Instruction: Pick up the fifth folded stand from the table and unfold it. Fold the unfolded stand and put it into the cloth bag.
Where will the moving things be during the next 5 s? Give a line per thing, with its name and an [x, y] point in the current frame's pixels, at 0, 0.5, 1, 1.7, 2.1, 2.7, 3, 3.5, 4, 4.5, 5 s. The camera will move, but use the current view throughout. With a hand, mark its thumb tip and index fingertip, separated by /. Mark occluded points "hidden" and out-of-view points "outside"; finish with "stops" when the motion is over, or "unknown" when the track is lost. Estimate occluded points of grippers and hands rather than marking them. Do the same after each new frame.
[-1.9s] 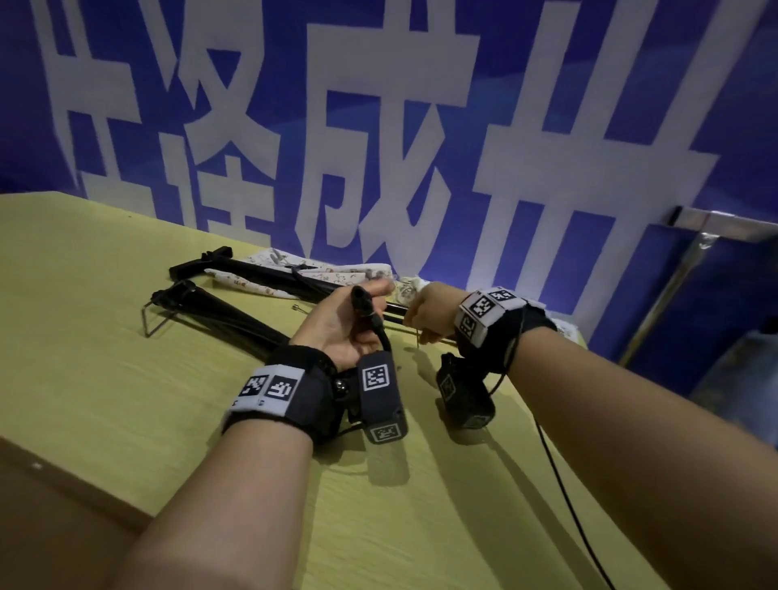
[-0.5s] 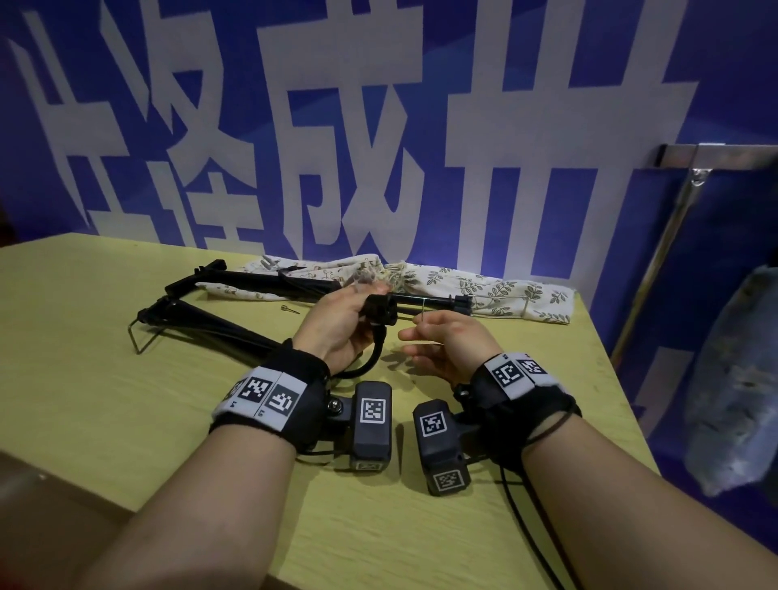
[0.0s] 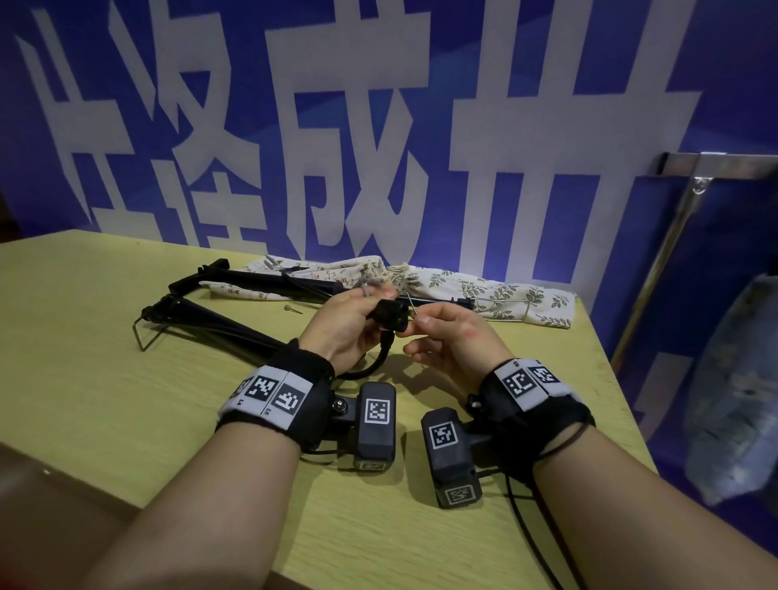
black hand pump with hose (folding stand): [239, 335] [240, 336] [242, 337] [243, 338] [244, 338] [244, 339] [244, 339] [243, 320] [302, 354] [319, 357] [320, 240]
small metal inflation needle: [411, 307] [410, 309] [411, 307] [417, 311] [418, 312] [418, 314] [432, 315] hidden hidden hidden hidden
left hand: [391, 293]/[400, 290] [396, 297]/[405, 293] [401, 302]/[408, 299] [407, 311]/[415, 310] [411, 315]/[416, 315] [416, 316]/[422, 326] [384, 277]/[387, 275] [378, 340]/[354, 323] [393, 375]/[373, 361] [415, 349]/[391, 339] [390, 165]/[392, 186]
right hand: [415, 321]/[410, 316] [415, 320]/[408, 319] [413, 320]/[405, 322] [419, 316]/[417, 317] [419, 312]/[415, 316] [423, 319]/[413, 316] [439, 324]/[427, 323] [470, 317]/[464, 318] [484, 322]/[487, 319] [489, 322]/[488, 316] [475, 296]/[465, 304]

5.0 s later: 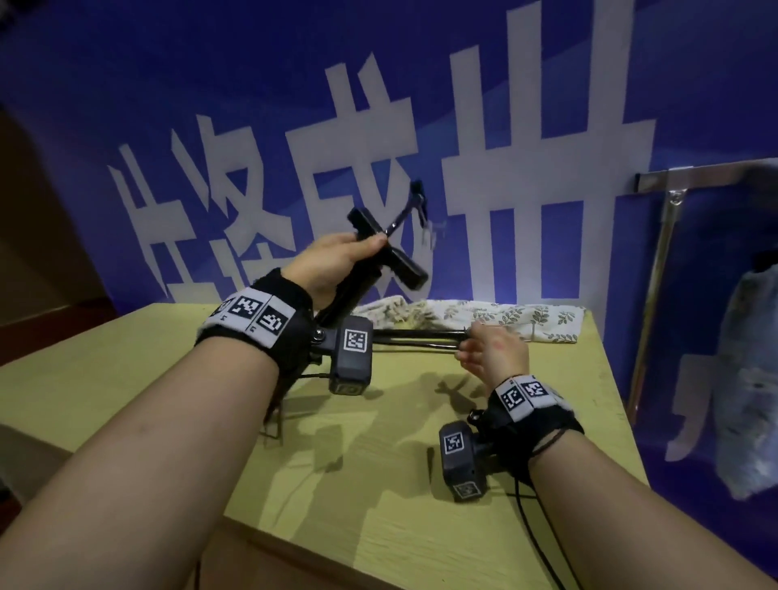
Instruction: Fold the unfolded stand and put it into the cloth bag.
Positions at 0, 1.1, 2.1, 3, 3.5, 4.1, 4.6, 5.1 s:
black hand pump with hose (folding stand): [338, 304] [526, 280] [552, 303] [539, 286] [578, 291] [467, 312] [486, 320] [500, 323]
leaf-print drawstring cloth bag: [498, 319] [498, 319] [485, 313] [400, 346] [413, 336] [216, 272] [222, 379] [251, 394]
left hand: [382, 241]/[387, 253] [405, 232]/[426, 246] [448, 302]/[441, 293] [405, 280]/[380, 306] [369, 245]/[379, 279] [118, 192]/[148, 216] [303, 304]/[307, 321] [331, 346]/[339, 349]
right hand: [472, 328]/[465, 336] [543, 274]/[531, 281] [561, 290]/[528, 303] [554, 260]/[520, 283] [597, 257]/[557, 280] [478, 287]/[455, 307] [471, 320]/[471, 320] [503, 313]/[501, 322]

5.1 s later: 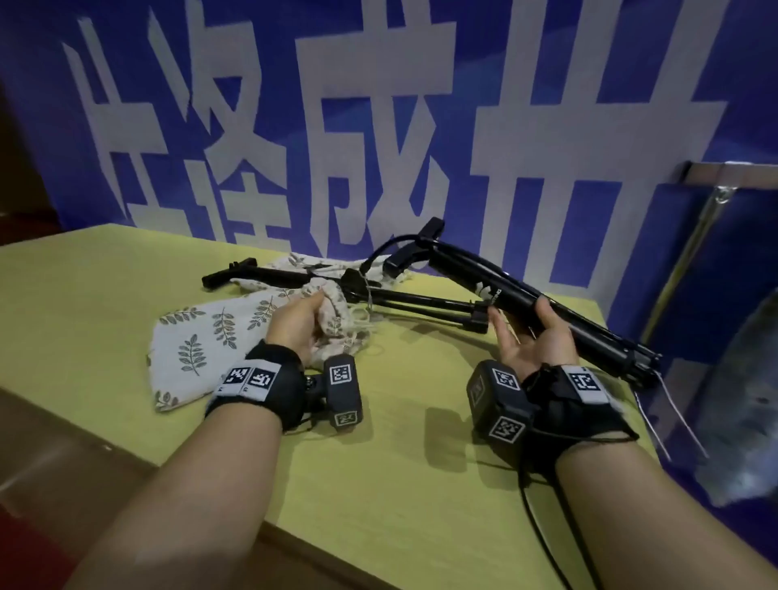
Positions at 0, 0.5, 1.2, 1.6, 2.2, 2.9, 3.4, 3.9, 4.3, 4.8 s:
black hand pump with hose (folding stand): [523, 302] [521, 299] [535, 304] [527, 290] [496, 301] [516, 309] [500, 297] [502, 303] [508, 304] [514, 303]
leaf-print drawstring cloth bag: [225, 341] [220, 344] [221, 343] [221, 343] [219, 346] [208, 351] [217, 345] [193, 340] [311, 316] [348, 316]
left hand: [323, 299]/[332, 304] [328, 290]/[326, 287] [312, 308]/[321, 272] [310, 310]/[315, 273] [300, 304]/[315, 275] [282, 296]/[292, 271] [301, 309]/[305, 276] [291, 283]/[311, 267] [286, 262]/[316, 243] [307, 255]/[328, 240]
right hand: [530, 290]/[521, 300] [535, 291]/[524, 298] [543, 297]/[521, 306] [544, 289]/[514, 296] [510, 295]/[493, 295] [517, 300]/[510, 305] [516, 295]/[502, 295] [511, 299]/[501, 302] [519, 300]/[511, 308] [519, 296]/[513, 301]

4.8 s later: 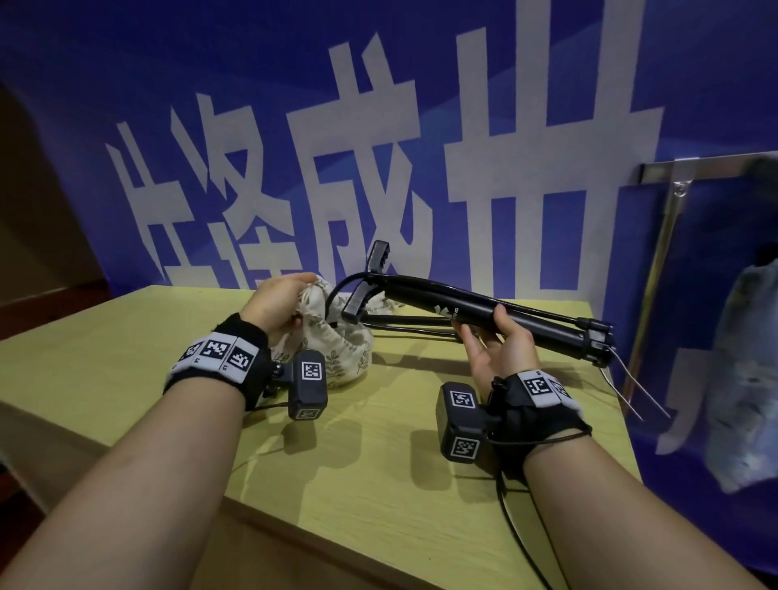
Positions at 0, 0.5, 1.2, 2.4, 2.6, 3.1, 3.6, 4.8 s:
black hand pump with hose (folding stand): [484, 313] [463, 311] [455, 310] [389, 319] [396, 324] [406, 334] [384, 322] [422, 201]
leaf-print drawstring cloth bag: [334, 341] [342, 336] [352, 355] [245, 337] [242, 339] [229, 345] [316, 358] [371, 338]
left hand: [303, 293]/[321, 278] [316, 294]/[333, 260] [416, 316]/[411, 307] [362, 334]/[361, 318] [366, 343]/[366, 322] [369, 355]/[370, 342] [325, 333]/[352, 294] [334, 202]/[401, 154]
right hand: [487, 305]/[484, 311] [461, 303]/[457, 307] [459, 299]/[452, 303] [474, 301]/[477, 319] [468, 303]/[467, 315] [464, 294]/[449, 306] [454, 276]/[441, 301] [408, 125]/[416, 150]

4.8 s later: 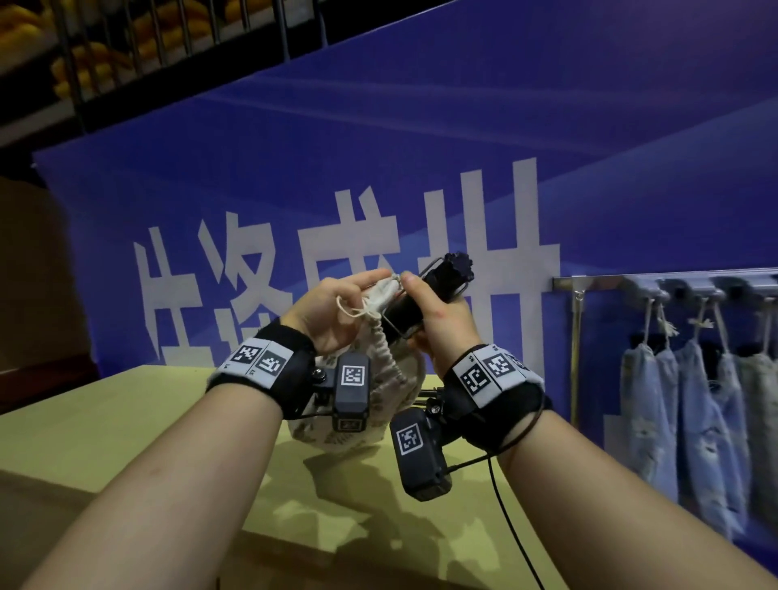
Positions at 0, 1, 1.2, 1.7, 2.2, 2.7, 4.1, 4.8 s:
black hand pump with hose (folding stand): [407, 310] [366, 303] [355, 302] [364, 303] [368, 301] [360, 291] [406, 271] [426, 276]
leaf-print drawstring cloth bag: [377, 389] [372, 425] [377, 417] [381, 413] [380, 410] [369, 390] [410, 392] [413, 405]
left hand: [362, 311]/[394, 281] [382, 261]/[386, 278] [370, 260]/[370, 280] [375, 256]/[382, 275] [377, 254]/[374, 276] [367, 246]/[356, 270] [416, 244]/[399, 275] [432, 247]/[407, 275]
right hand: [400, 275]/[404, 283] [372, 328]/[362, 308] [395, 350]/[384, 330] [414, 341]/[416, 346] [394, 298]/[387, 303] [387, 272]/[381, 283] [469, 267]/[463, 259] [423, 293]/[443, 306]

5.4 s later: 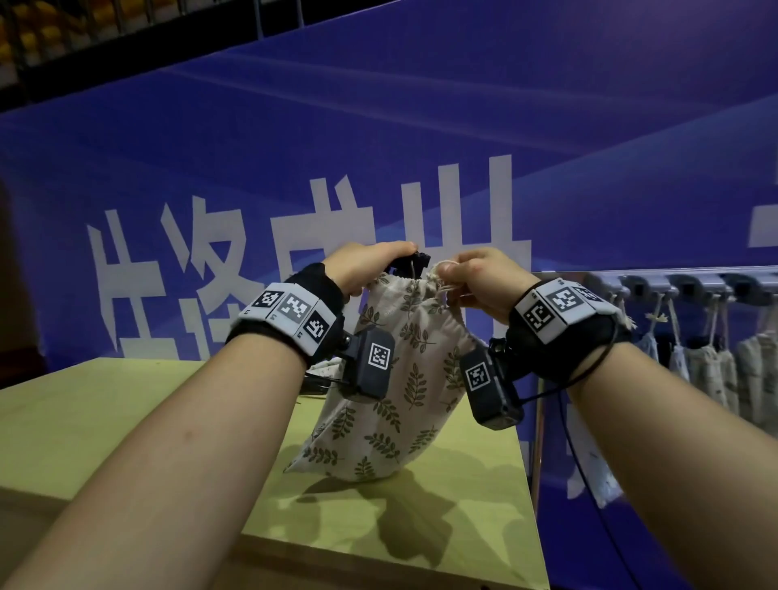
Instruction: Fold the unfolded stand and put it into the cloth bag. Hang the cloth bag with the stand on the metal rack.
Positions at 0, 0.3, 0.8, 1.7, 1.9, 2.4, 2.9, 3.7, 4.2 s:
black hand pump with hose (folding stand): [408, 265] [411, 265] [409, 265] [424, 267] [435, 278] [443, 286] [445, 290] [503, 244] [667, 264]
leaf-print drawstring cloth bag: [395, 389] [396, 394] [392, 391] [380, 382] [377, 389] [376, 409] [370, 415] [460, 393] [655, 421]
left hand: [413, 240]/[392, 265] [418, 240]/[404, 262] [423, 242]/[417, 261] [430, 228]/[439, 256] [452, 245]/[446, 261] [458, 257]/[441, 271] [456, 258]/[444, 273] [516, 221]/[501, 234] [676, 237]/[671, 247]
right hand: [437, 267]/[432, 277] [445, 263]/[434, 271] [453, 264]/[448, 246] [461, 230]/[457, 207] [461, 217]/[457, 195] [480, 218]/[471, 195] [498, 223]/[488, 192] [566, 174]/[568, 140] [728, 203]/[735, 178]

